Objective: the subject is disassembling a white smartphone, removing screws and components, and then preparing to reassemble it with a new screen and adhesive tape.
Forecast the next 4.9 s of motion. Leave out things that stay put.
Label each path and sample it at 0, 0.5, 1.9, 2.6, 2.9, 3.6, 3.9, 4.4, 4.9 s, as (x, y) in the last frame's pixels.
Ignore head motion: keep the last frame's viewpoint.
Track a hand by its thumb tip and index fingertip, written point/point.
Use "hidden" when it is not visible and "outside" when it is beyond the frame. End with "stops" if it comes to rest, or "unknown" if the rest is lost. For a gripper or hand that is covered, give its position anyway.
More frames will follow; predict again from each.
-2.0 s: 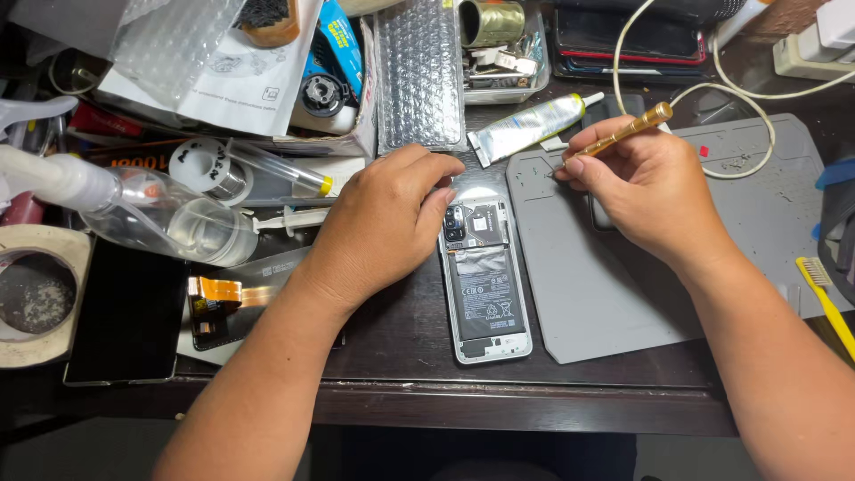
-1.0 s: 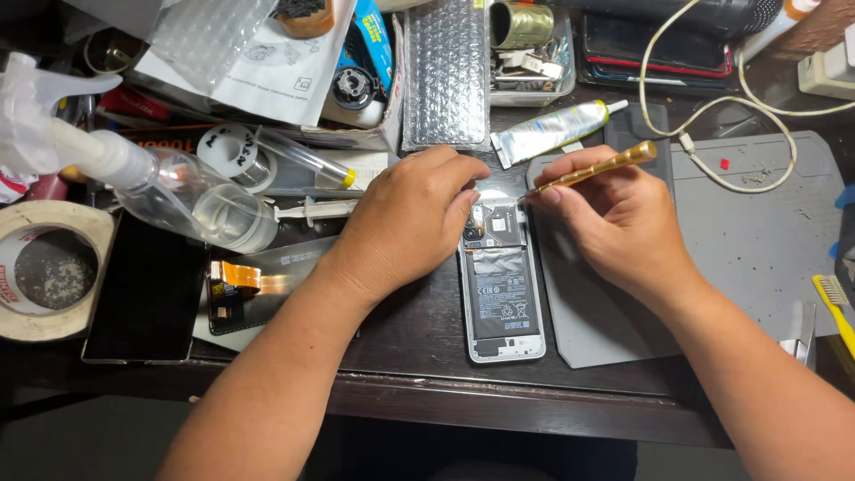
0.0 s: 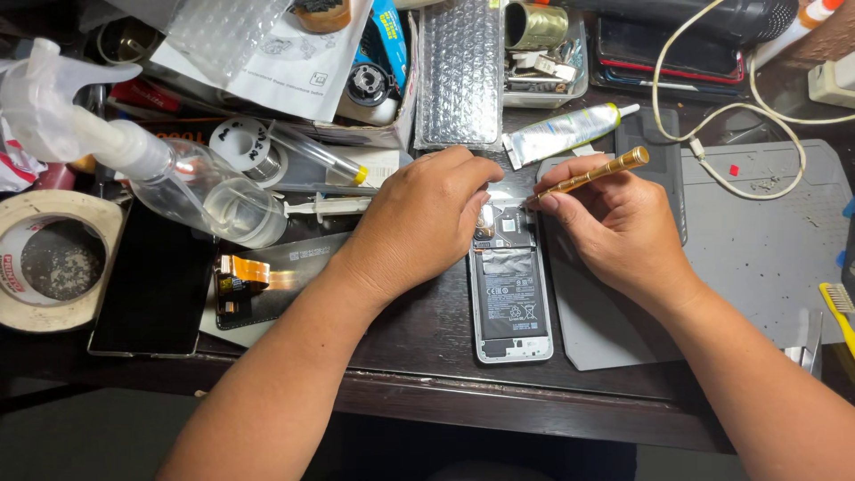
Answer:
gold precision screwdriver: (588, 176) (583, 180) (557, 170) (676, 125) (643, 132) (636, 137) (584, 164) (566, 167) (563, 169)
left hand: (482, 198)/(499, 181) (482, 201)/(499, 183) (488, 181)/(544, 106) (484, 173)/(519, 131) (489, 174)/(519, 139) (484, 182)/(517, 143) stops
right hand: (546, 197)/(544, 188) (544, 199)/(540, 193) (553, 178)/(551, 117) (614, 155)/(644, 130) (597, 152)/(621, 134) (586, 162)/(610, 145) (539, 197)/(557, 172) (525, 200)/(540, 174) (522, 202)/(537, 178)

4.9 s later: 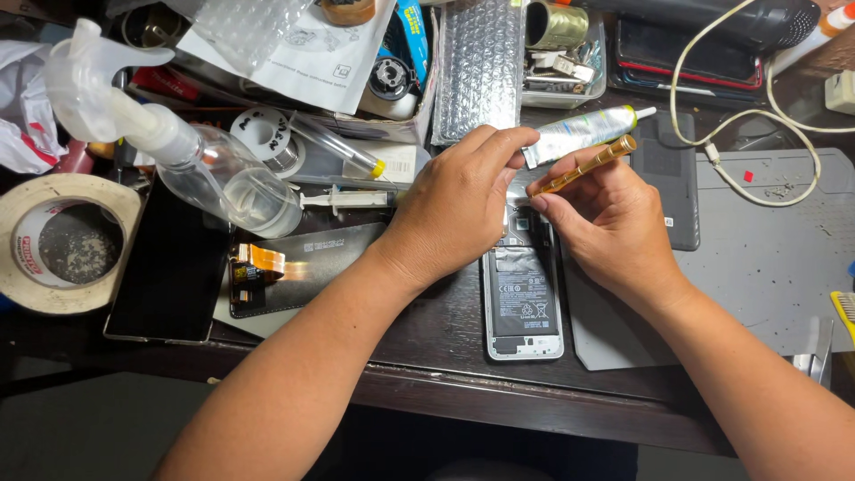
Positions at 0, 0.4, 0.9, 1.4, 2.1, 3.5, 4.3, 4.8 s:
gold precision screwdriver: (583, 168) (559, 174) (566, 172) (567, 168) (688, 132) (562, 171) stops
left hand: (504, 175)/(536, 143) (580, 189)/(562, 173) (570, 185)/(565, 118) (549, 178)/(559, 109) (501, 159)/(521, 119) (482, 146)/(499, 119) (482, 152)/(501, 126) (484, 156)/(500, 131)
right hand: (539, 200)/(555, 176) (538, 200)/(535, 177) (557, 174)/(570, 133) (553, 174)/(560, 126) (653, 138)/(670, 129) (529, 188)/(547, 168) stops

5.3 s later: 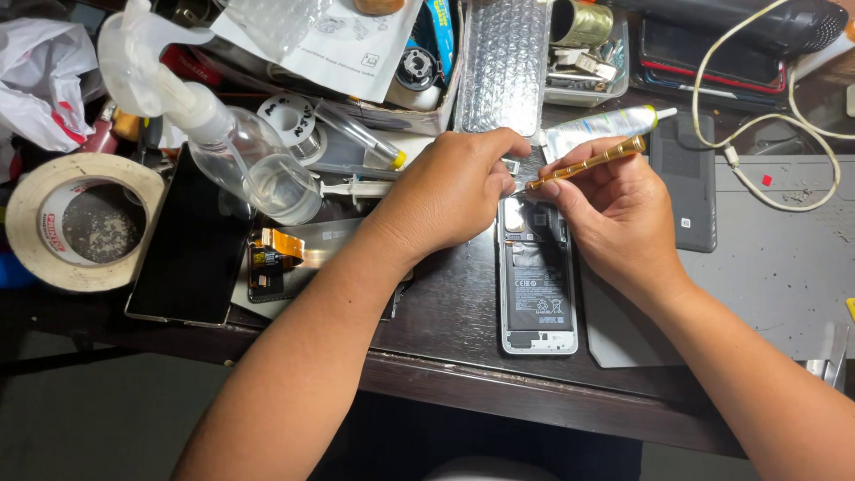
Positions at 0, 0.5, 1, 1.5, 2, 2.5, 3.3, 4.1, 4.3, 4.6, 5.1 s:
gold precision screwdriver: (581, 167) (579, 169) (536, 162) (550, 166) (533, 153) (534, 155) (732, 126) (665, 148) (664, 148) (669, 149) (651, 183)
left hand: (507, 183)/(524, 158) (509, 183)/(523, 161) (491, 181)/(522, 167) (516, 190)/(540, 152) (526, 189)/(536, 121) (523, 185)/(548, 86) (526, 170)/(548, 144) (528, 167)/(541, 135) (528, 167)/(538, 134) (526, 166)/(536, 137) (523, 161)/(536, 129)
right hand: (548, 184)/(569, 166) (548, 185)/(567, 166) (522, 183)/(532, 174) (503, 181)/(554, 193) (519, 154)/(524, 104) (536, 148)/(520, 108) (675, 152)/(696, 130) (621, 166)/(634, 153) (622, 165)/(636, 153) (625, 167)/(639, 155) (607, 205)/(616, 186)

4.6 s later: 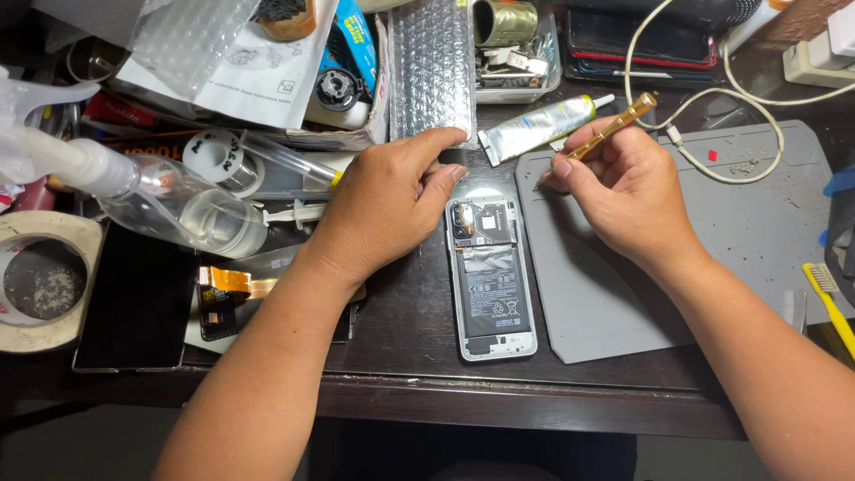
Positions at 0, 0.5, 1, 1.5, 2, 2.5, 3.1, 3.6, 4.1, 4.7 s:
gold precision screwdriver: (598, 139) (581, 175) (579, 172) (578, 175) (579, 177) (543, 183) (541, 161) (544, 170) (542, 166) (592, 132)
left hand: (456, 173)/(463, 142) (452, 169)/(461, 135) (448, 165)/(458, 133) (449, 167)/(461, 137) (450, 170)/(462, 141) (487, 175)/(486, 141) (534, 172)/(546, 128) (512, 193)/(550, 94) (481, 179)/(513, 116) (469, 177)/(494, 124)
right hand: (560, 161)/(571, 148) (543, 201)/(549, 182) (545, 196)/(551, 176) (542, 196)/(547, 178) (543, 199)/(549, 181) (526, 198)/(525, 191) (532, 200)/(531, 119) (537, 174)/(540, 130) (518, 192)/(506, 162) (551, 147)/(565, 138)

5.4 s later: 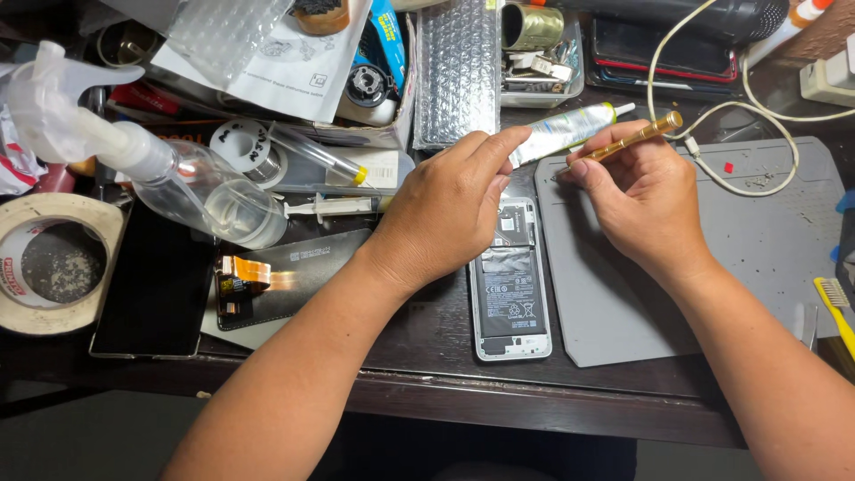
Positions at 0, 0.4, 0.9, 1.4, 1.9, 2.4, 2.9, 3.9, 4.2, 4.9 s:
gold precision screwdriver: (619, 146) (605, 161) (599, 166) (599, 168) (583, 171) (564, 170) (573, 170) (582, 163) (581, 160) (669, 143)
left hand: (496, 179)/(527, 136) (492, 177)/(524, 136) (491, 174)/(523, 137) (493, 174)/(522, 137) (498, 184)/(531, 141) (540, 191)/(562, 136) (544, 201)/(575, 147) (471, 150)/(512, 106) (446, 139)/(483, 91) (448, 148)/(487, 104)
right hand: (578, 159)/(587, 155) (561, 179)/(572, 168) (557, 189)/(564, 175) (559, 189)/(567, 175) (548, 193)/(556, 178) (534, 187)/(564, 183) (567, 186)/(589, 129) (548, 182)/(578, 125) (557, 182)/(584, 114) (625, 151)/(640, 139)

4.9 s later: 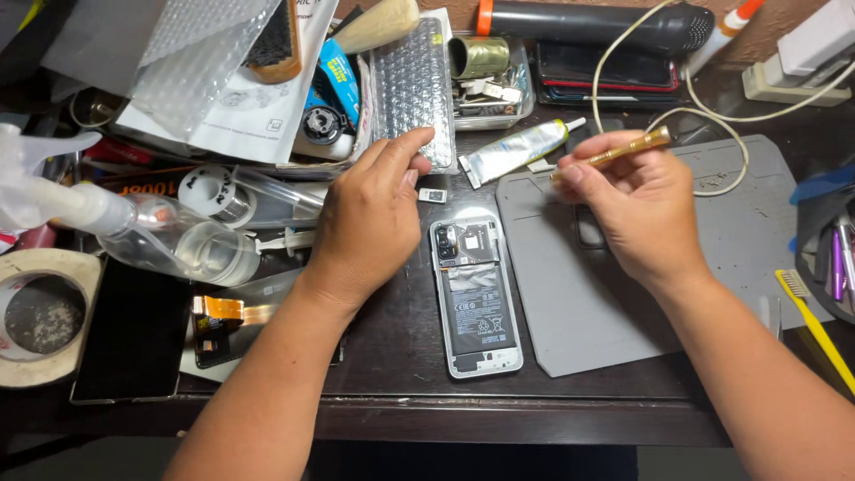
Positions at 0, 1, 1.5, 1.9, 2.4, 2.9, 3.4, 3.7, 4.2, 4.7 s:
gold precision screwdriver: (607, 156) (568, 159) (535, 190) (501, 224) (491, 234) (491, 237) (472, 237) (479, 244) (458, 226) (448, 228)
left hand: (399, 178)/(430, 136) (400, 179)/(431, 136) (394, 164)/(417, 124) (406, 172)/(419, 128) (402, 173)/(418, 132) (404, 175)/(419, 133) (458, 213)/(445, 188) (487, 287)/(465, 249) (454, 233)/(477, 169) (399, 164)/(407, 104)
right hand: (567, 167)/(581, 155) (528, 186)/(540, 165) (495, 219)/(502, 197) (466, 252)/(472, 232) (460, 259)/(462, 242) (461, 263)/(462, 247) (448, 262)/(452, 258) (467, 259)/(472, 255) (473, 205)/(437, 205) (431, 232)/(420, 196)

